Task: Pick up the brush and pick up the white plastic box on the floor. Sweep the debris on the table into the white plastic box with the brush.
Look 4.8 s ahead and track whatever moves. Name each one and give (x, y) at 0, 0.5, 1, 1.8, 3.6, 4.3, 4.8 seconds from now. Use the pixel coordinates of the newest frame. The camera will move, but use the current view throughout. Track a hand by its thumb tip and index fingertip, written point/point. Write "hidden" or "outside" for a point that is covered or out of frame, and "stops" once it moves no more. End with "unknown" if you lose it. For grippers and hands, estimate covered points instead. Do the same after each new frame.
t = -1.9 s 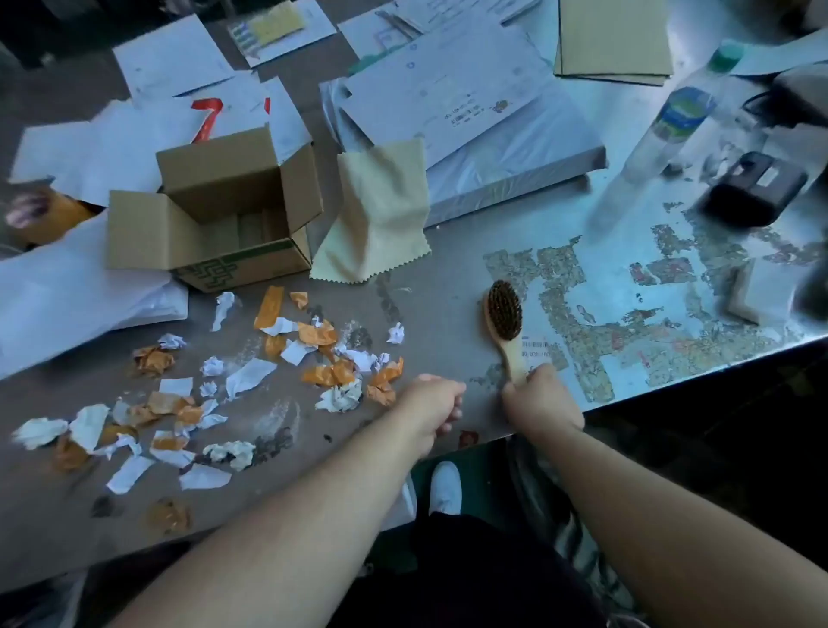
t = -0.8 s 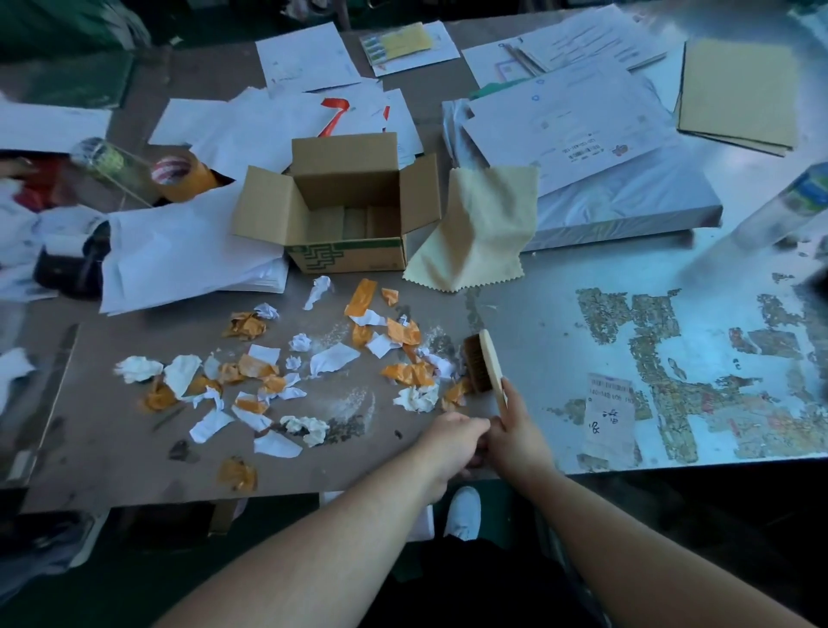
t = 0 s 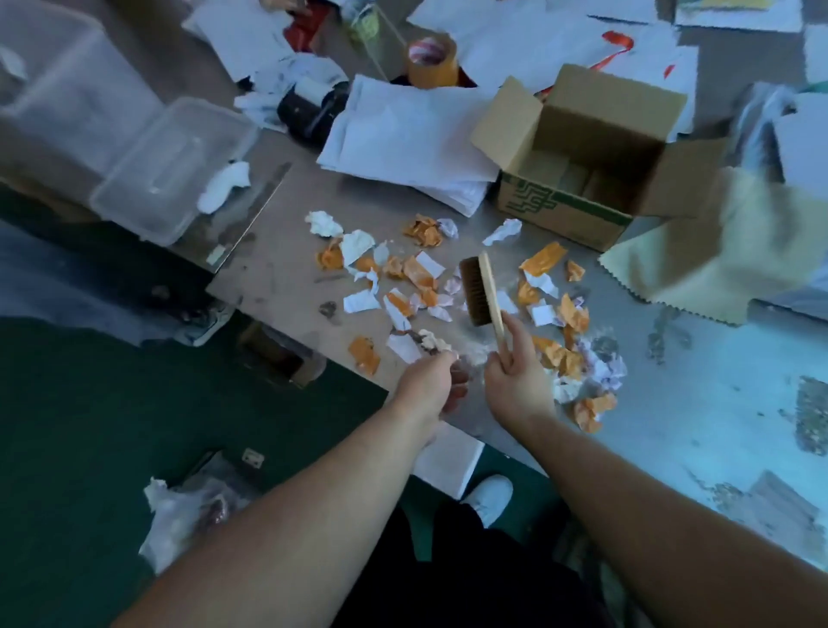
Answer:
wooden brush: (483, 295) (365, 376) (387, 469) (420, 448) (376, 491) (408, 400) (371, 361)
white plastic box: (448, 458) (448, 458) (448, 458) (422, 433) (385, 488) (385, 463) (383, 454)
flat orange tape scrap: (365, 354) (365, 354) (365, 354) (365, 354) (365, 354) (365, 354) (363, 391)
left hand: (457, 357)/(469, 366) (350, 426)/(367, 433) (347, 530)/(358, 533) (406, 473)/(409, 474) (362, 540)/(365, 542) (378, 501)/(380, 507) (367, 488)/(367, 495)
right hand: (497, 355)/(503, 310) (389, 415)/(395, 433) (406, 502)/(417, 513) (432, 467)/(439, 469) (399, 540)/(413, 535) (440, 439)/(444, 429) (407, 389)/(411, 387)

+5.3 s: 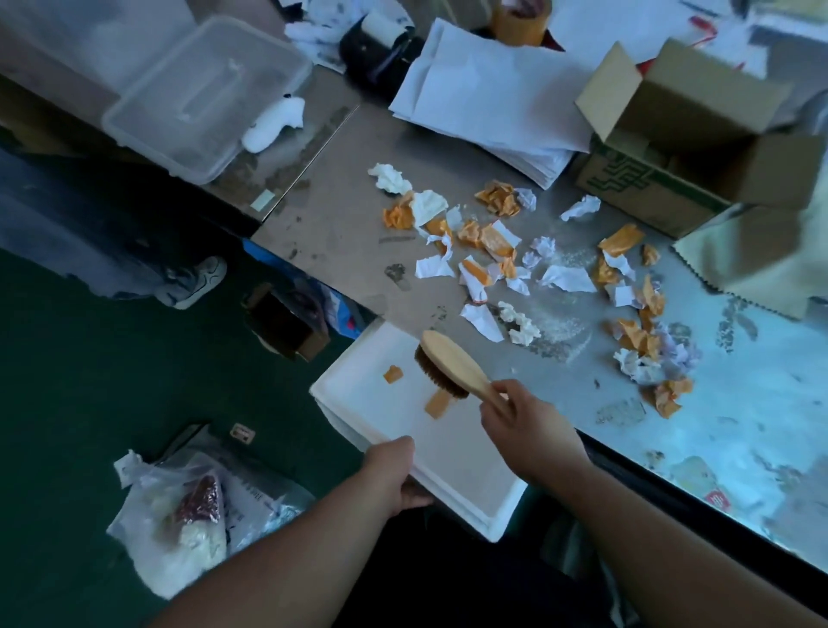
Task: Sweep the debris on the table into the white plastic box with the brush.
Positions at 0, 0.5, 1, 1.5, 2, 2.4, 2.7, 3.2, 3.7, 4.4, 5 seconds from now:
wooden brush: (452, 366) (485, 351) (506, 346) (514, 386) (490, 390) (528, 390) (557, 416) (700, 437) (681, 443) (657, 421) (642, 444)
white plastic box: (420, 427) (409, 416) (407, 411) (406, 411) (415, 413) (434, 422) (480, 445) (535, 463) (546, 471) stops
flat orange tape scrap: (437, 404) (425, 385) (428, 374) (429, 376) (432, 391) (449, 398) (493, 415) (541, 431) hidden hidden hidden
small twisted white tissue: (519, 324) (519, 324) (523, 322) (489, 346) (396, 353) (408, 366) (449, 378) (495, 399) (504, 405) stops
crumpled orange tape wad: (670, 395) (670, 395) (670, 395) (670, 395) (670, 395) (670, 395) (670, 395) (639, 408) (594, 424) (553, 438) (550, 437)
crumpled white tissue: (638, 366) (638, 366) (638, 366) (638, 366) (638, 366) (638, 366) (638, 366) (638, 366) (638, 366) (638, 366) (591, 412)
left hand: (418, 453)/(423, 458) (399, 438)/(402, 440) (399, 429)/(402, 428) (400, 434)/(404, 434) (411, 434)/(412, 438) (438, 448)/(437, 451) (488, 462)/(482, 468) (544, 469)/(531, 482) (559, 475)/(542, 487) stops
right hand: (486, 404)/(489, 397) (505, 395)/(509, 395) (513, 398)/(521, 392) (518, 437)/(522, 441) (503, 442)/(508, 436) (539, 441)/(543, 438) (584, 470)/(583, 462) (722, 496)/(727, 489) (707, 507)/(711, 493) (686, 483)/(692, 466) (680, 502)/(688, 495)

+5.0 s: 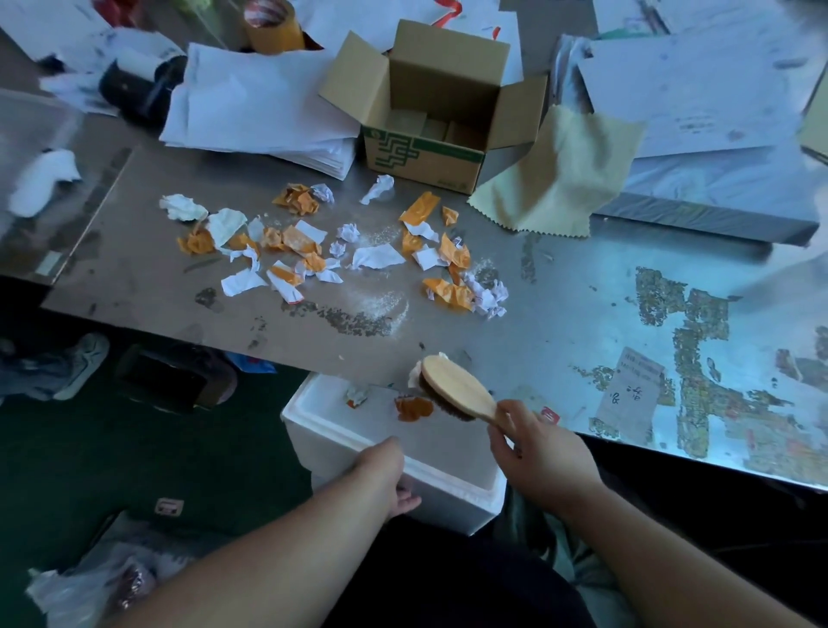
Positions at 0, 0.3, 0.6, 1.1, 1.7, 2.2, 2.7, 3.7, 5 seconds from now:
wooden brush: (455, 388) (476, 362) (449, 386) (520, 329) (509, 343) (490, 357) (468, 350) (460, 361) (447, 342)
crumpled white tissue: (420, 373) (428, 385) (418, 415) (432, 414) hidden hidden hidden hidden hidden
crumpled lilac paper: (489, 298) (489, 298) (489, 298) (478, 299) (456, 369) (444, 384) (433, 392) (433, 392) (410, 402)
wrinkled orange tape strip: (449, 293) (449, 293) (449, 293) (449, 293) (449, 293) (449, 293) (449, 293) (439, 311) (417, 377)
left hand: (405, 442)/(403, 458) (404, 442)/(400, 457) (403, 442)/(402, 455) (406, 449)/(404, 462) (408, 444)/(404, 460) (404, 439)/(402, 450) stops
right hand: (492, 430)/(503, 421) (502, 408)/(511, 398) (486, 422)/(491, 407) (540, 367)/(551, 371) (533, 381)/(541, 376) (516, 397)/(524, 389) (497, 389)/(500, 379) (494, 395)/(500, 387) (482, 374)/(489, 365)

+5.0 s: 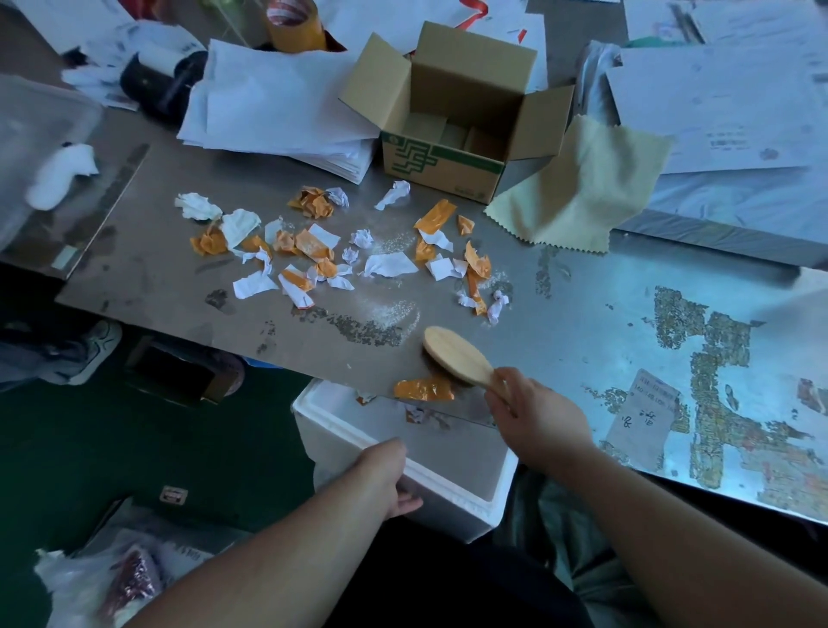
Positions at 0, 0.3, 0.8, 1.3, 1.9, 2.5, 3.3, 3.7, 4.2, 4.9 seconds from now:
wooden brush: (457, 357) (459, 371) (497, 356) (505, 337) (486, 321) (452, 387) (446, 388) (425, 398) (499, 270) (481, 307)
wrinkled orange tape strip: (424, 388) (426, 420) (473, 448) (473, 449) (475, 447) (462, 448) (457, 450) (463, 450) (474, 446) (474, 451)
crumpled orange tape scrap: (477, 262) (477, 262) (477, 262) (477, 262) (477, 262) (477, 262) (477, 262) (477, 262) (465, 291) (447, 332)
right hand: (492, 393)/(499, 382) (494, 414)/(501, 396) (538, 397)/(536, 386) (537, 378)/(542, 363) (526, 359)/(528, 339) (496, 422)/(497, 402) (485, 429)/(488, 407) (471, 421)/(468, 407) (538, 299)/(539, 288) (522, 335)/(522, 323)

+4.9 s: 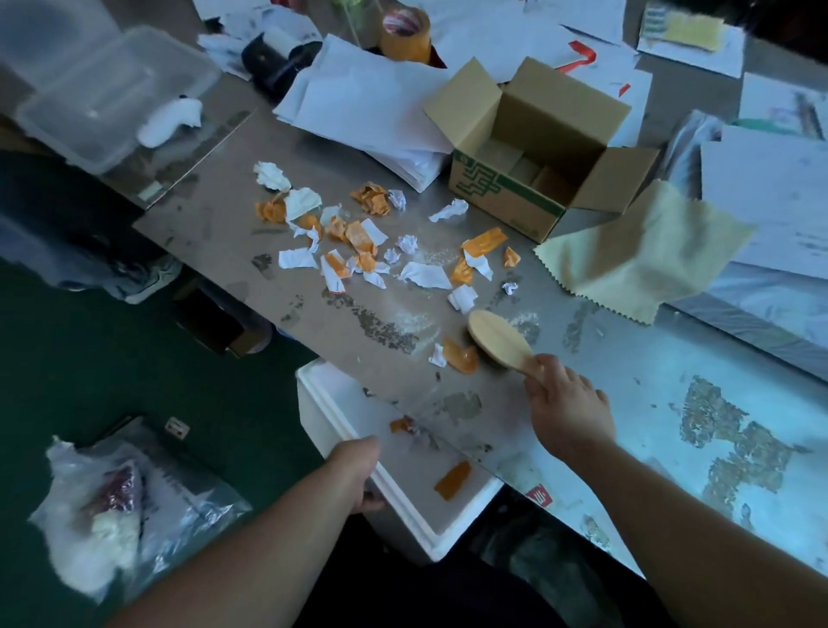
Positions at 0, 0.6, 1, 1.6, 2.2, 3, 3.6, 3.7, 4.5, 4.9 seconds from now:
wooden brush: (501, 341) (442, 339) (406, 387) (431, 355) (388, 391) (316, 336) (288, 342) (304, 306) (325, 300) (307, 301)
white plastic box: (395, 453) (388, 462) (383, 459) (378, 455) (349, 447) (292, 409) (271, 392) (272, 390) (271, 387) (262, 385)
wrinkled orange tape strip: (452, 480) (441, 485) (433, 490) (427, 483) (398, 478) (333, 439) (309, 419) (310, 418) (307, 414) (297, 412)
crumpled orange tape scrap: (459, 355) (395, 393) (399, 425) hidden hidden hidden hidden hidden hidden hidden
small white paper square: (462, 299) (462, 299) (462, 299) (413, 372) hidden hidden hidden hidden hidden hidden
white paper scrap with orange tape: (334, 269) (334, 269) (334, 269) (334, 269) (334, 269) (334, 269) (334, 269) (334, 269) (304, 318) (280, 358)
left hand: (383, 450)/(388, 455) (374, 454)/(378, 461) (369, 451)/(372, 467) (359, 450)/(355, 464) (330, 438)/(337, 447) (269, 404)/(273, 414) (252, 384)/(253, 395) (252, 383)/(254, 394) (251, 382)/(255, 390) (244, 379)/(246, 387)
right hand: (533, 381)/(537, 369) (478, 373)/(482, 356) (448, 415)/(445, 395) (470, 389)/(470, 375) (425, 424)/(427, 405) (352, 362)/(355, 347) (324, 363)/(327, 346) (337, 337)/(341, 323) (347, 334)/(355, 320) (333, 335)/(339, 319)

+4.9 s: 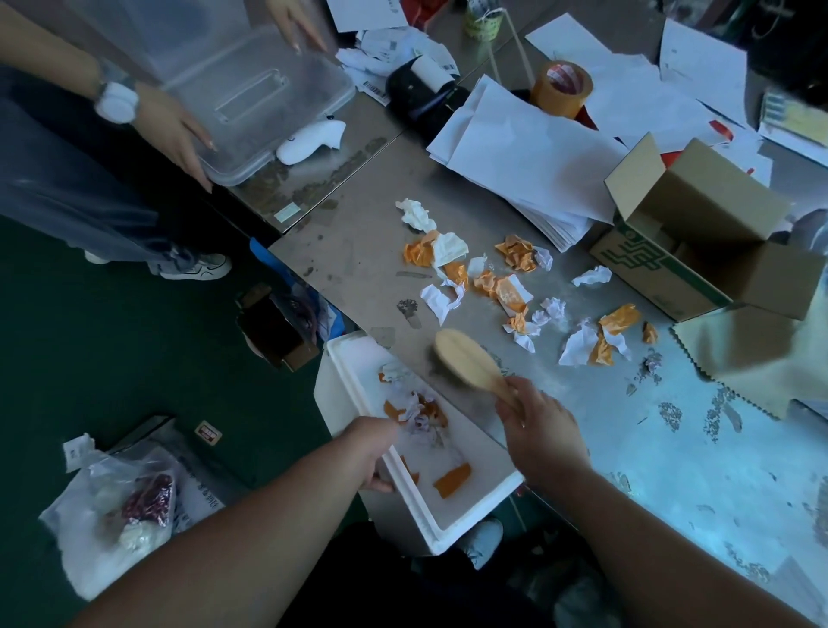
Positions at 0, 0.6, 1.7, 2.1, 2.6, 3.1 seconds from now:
wooden brush: (471, 364) (439, 357) (461, 298) (465, 312) (446, 360) (449, 340)
white plastic box: (411, 444) (407, 432) (403, 422) stops
wrinkled orange tape strip: (453, 480) (442, 471) (442, 466) (443, 468) (449, 462) (455, 455)
folded white paper scrap: (437, 302) (401, 377) (393, 391) hidden hidden hidden
white tissue piece: (449, 249) (449, 249) (442, 267) (410, 319) (394, 390) hidden
folded orange tape scrap: (419, 251) (419, 251) (415, 253) (403, 255) stops
left hand: (394, 437)/(391, 443) (379, 422)/(376, 430) (374, 414)/(362, 426) (372, 413)/(364, 423) (393, 406)/(379, 420) (391, 411)/(378, 428)
right hand: (505, 406)/(505, 388) (480, 384)/(477, 369) (498, 322)/(501, 309) (501, 340)/(503, 327) (489, 387)/(483, 368) (489, 363)/(489, 352)

